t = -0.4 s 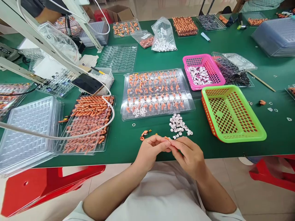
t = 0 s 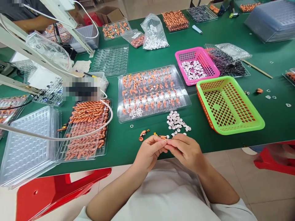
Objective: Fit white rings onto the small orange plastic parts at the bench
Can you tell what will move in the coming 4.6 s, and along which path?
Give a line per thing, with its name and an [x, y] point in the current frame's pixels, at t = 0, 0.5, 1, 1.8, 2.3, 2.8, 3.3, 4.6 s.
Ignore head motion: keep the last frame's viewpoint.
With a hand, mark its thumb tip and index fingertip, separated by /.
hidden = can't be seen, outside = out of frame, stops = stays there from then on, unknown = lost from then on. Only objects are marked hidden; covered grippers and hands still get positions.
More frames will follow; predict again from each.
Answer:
left hand: [166, 141]/[162, 145] [164, 140]/[161, 145] [162, 138]/[163, 141] [168, 143]/[166, 145] [168, 143]/[165, 143] [166, 142]/[166, 144] [165, 142]/[165, 145] [172, 149]/[172, 143]
right hand: [170, 146]/[165, 144] [166, 147]/[164, 138] [166, 145]/[162, 135] [169, 147]/[162, 138] [170, 147]/[164, 138] [168, 147]/[164, 138] [167, 148]/[163, 139] [174, 147]/[167, 144]

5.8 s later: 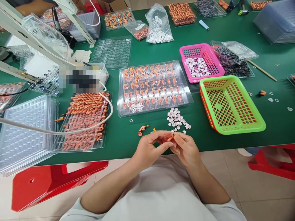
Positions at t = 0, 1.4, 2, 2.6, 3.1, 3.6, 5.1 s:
small orange plastic shell: [171, 138] [175, 143] [174, 144] [168, 142] [169, 142] [169, 141] [171, 143]
left hand: [172, 143]/[173, 134] [167, 147]/[173, 148] [167, 147]/[172, 148] [168, 142]/[168, 142] [169, 139]/[167, 142] [168, 139]/[166, 142] [168, 143]/[169, 143]
right hand: [176, 134]/[170, 139] [178, 144]/[171, 142] [177, 145]/[170, 141] [170, 146]/[166, 134] [171, 145]/[165, 134] [170, 144]/[165, 135] [171, 146]/[168, 141]

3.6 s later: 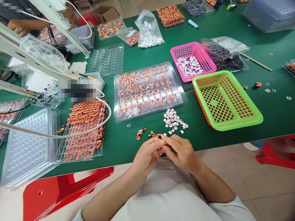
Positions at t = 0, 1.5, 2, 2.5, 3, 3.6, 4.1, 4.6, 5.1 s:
small orange plastic shell: [165, 143] [167, 144] [168, 148] [174, 144] [173, 147] [172, 147] [173, 148] [169, 143] [167, 143]
left hand: [164, 140]/[163, 144] [164, 144]/[166, 144] [166, 146]/[167, 143] [174, 147]/[176, 144] [170, 151]/[173, 150] [165, 151]/[171, 148] [163, 153]/[172, 150] [166, 149]/[168, 143] [167, 145]/[167, 143]
right hand: [166, 146]/[160, 137] [168, 147]/[164, 142] [171, 151]/[164, 145] [179, 147]/[172, 141] [177, 149]/[171, 142] [175, 150]/[169, 143] [176, 151]/[171, 145] [174, 148]/[169, 142] [170, 147]/[165, 140]

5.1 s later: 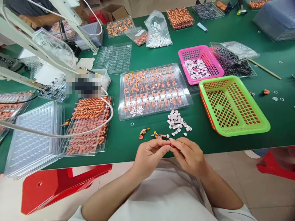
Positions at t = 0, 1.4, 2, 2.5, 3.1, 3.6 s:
small orange plastic shell: [171, 145] hidden [169, 146] [168, 146] [170, 149] [170, 151]
left hand: [171, 146]/[171, 145] [170, 143]/[167, 145] [168, 142]/[165, 145] [166, 143]/[164, 146] [174, 156]/[170, 140] [176, 157]/[174, 145]
right hand: [174, 148]/[169, 141] [171, 147]/[165, 143] [170, 147]/[165, 141] [169, 149]/[164, 142] [174, 153]/[168, 145] [174, 157]/[167, 147]

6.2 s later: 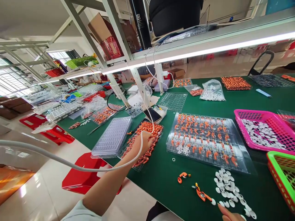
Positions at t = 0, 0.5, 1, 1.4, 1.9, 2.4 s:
orange plastic part with yellow tab: [202, 195] [202, 195] [202, 195] [202, 195] [204, 185] [197, 189]
left hand: [153, 138]/[153, 141] [153, 139]/[154, 140] [186, 195]/[192, 194] [187, 186]/[193, 179] [188, 185]/[194, 177] [193, 187]/[199, 187]

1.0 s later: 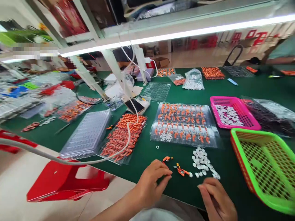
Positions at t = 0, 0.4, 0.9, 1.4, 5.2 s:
orange plastic part with yellow tab: [182, 172] [182, 172] [184, 165] [179, 169] hidden
left hand: [168, 176]/[173, 175] [170, 169]/[175, 161] [171, 167]/[176, 159] [175, 169]/[180, 167] [209, 167]/[218, 162]

